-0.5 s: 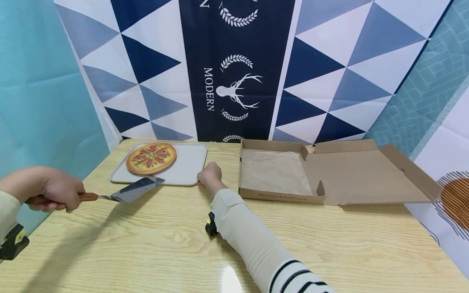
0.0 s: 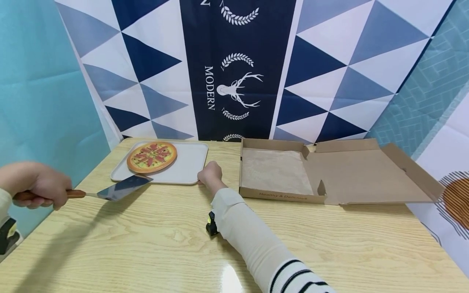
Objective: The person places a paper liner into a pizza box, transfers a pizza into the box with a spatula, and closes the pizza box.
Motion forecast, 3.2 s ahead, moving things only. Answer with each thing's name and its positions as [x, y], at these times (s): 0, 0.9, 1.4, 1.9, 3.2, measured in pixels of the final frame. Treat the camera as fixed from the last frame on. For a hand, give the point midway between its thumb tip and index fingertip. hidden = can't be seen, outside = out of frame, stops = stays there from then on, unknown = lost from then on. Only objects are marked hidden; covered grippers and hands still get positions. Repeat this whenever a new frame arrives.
metal spatula with wooden handle: [104, 195] [108, 190] [112, 189] [120, 185] [129, 181]
left hand: [68, 202] [87, 202] [100, 201] [110, 198] [122, 195]

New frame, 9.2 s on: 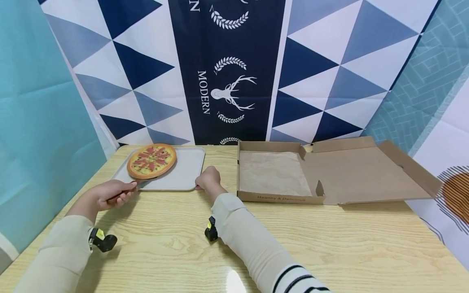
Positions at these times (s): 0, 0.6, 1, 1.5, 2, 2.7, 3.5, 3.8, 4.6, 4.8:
metal spatula with wooden handle: [138, 183] [141, 184] [146, 184] [147, 183] [149, 182] [150, 182] [151, 181] [153, 182] [164, 183] [166, 182]
round toy pizza: [152, 161] [153, 162] [160, 163] [161, 162] [163, 160] [165, 159] [167, 159] [170, 160] [182, 161] [185, 160]
left hand: [144, 189] [147, 187] [151, 187] [153, 187] [155, 186] [156, 186] [158, 187] [160, 187] [170, 190] [172, 190]
right hand: [208, 182] [207, 182] [207, 182] [207, 182] [208, 182] [211, 180] [212, 180] [215, 180] [233, 184] [238, 185]

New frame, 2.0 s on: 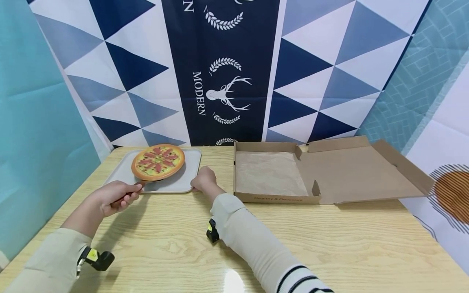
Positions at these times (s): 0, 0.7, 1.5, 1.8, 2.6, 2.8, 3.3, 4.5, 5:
metal spatula with wooden handle: [144, 185] [145, 184] [146, 184] [148, 185] [159, 186] [162, 185] [170, 186] [184, 187] [189, 189]
round toy pizza: [158, 162] [160, 162] [162, 161] [165, 162] [177, 163] [181, 162] [189, 163] [204, 165] [210, 166]
left hand: [150, 189] [152, 189] [153, 189] [155, 190] [165, 192] [168, 193] [174, 195] [186, 199] [190, 202]
right hand: [204, 183] [207, 181] [209, 181] [211, 182] [229, 186] [234, 186] [248, 188] [275, 191] [285, 192]

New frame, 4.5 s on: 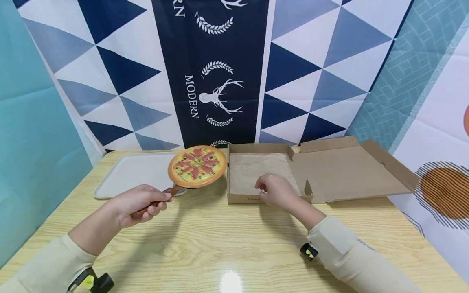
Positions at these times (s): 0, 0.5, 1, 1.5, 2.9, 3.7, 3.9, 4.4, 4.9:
metal spatula with wooden handle: [177, 189] [182, 190] [187, 191] [193, 192] [209, 188] [221, 185] [223, 184] [230, 183] [235, 182]
round toy pizza: [197, 166] [203, 168] [209, 169] [215, 172] [234, 168] [245, 168] [247, 167] [256, 169] [260, 171]
left hand: [179, 200] [183, 203] [188, 204] [194, 206] [210, 199] [223, 195] [225, 194] [231, 192] [237, 191]
right hand: [268, 191] [277, 192] [288, 191] [301, 188] [314, 186] stops

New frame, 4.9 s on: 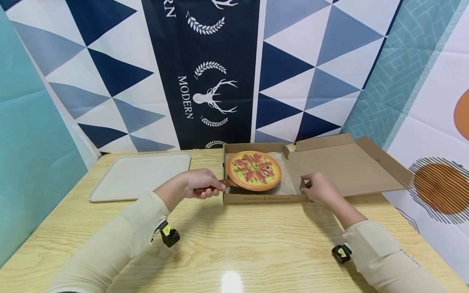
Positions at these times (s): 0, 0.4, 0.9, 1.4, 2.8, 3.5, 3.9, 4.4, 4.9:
metal spatula with wooden handle: [229, 182] [233, 184] [235, 182] [235, 177] [237, 169] [237, 168] [236, 168] [233, 171] [229, 171]
left hand: [231, 191] [236, 191] [238, 189] [235, 183] [235, 166] [232, 163] [230, 162] [224, 163] [219, 163]

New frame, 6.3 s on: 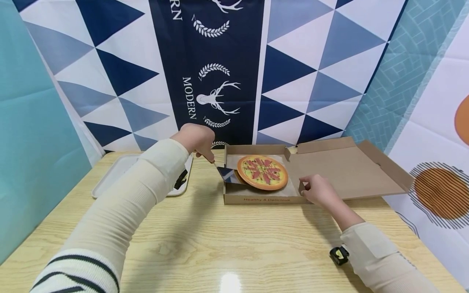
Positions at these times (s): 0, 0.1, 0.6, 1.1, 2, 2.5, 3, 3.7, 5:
metal spatula with wooden handle: [223, 172] [222, 172] [217, 172] [213, 171] [202, 171] [197, 175] [195, 179] [193, 185] [195, 192]
left hand: [213, 159] [212, 159] [208, 158] [205, 156] [190, 161] [182, 167] [177, 177] [179, 189] [182, 204]

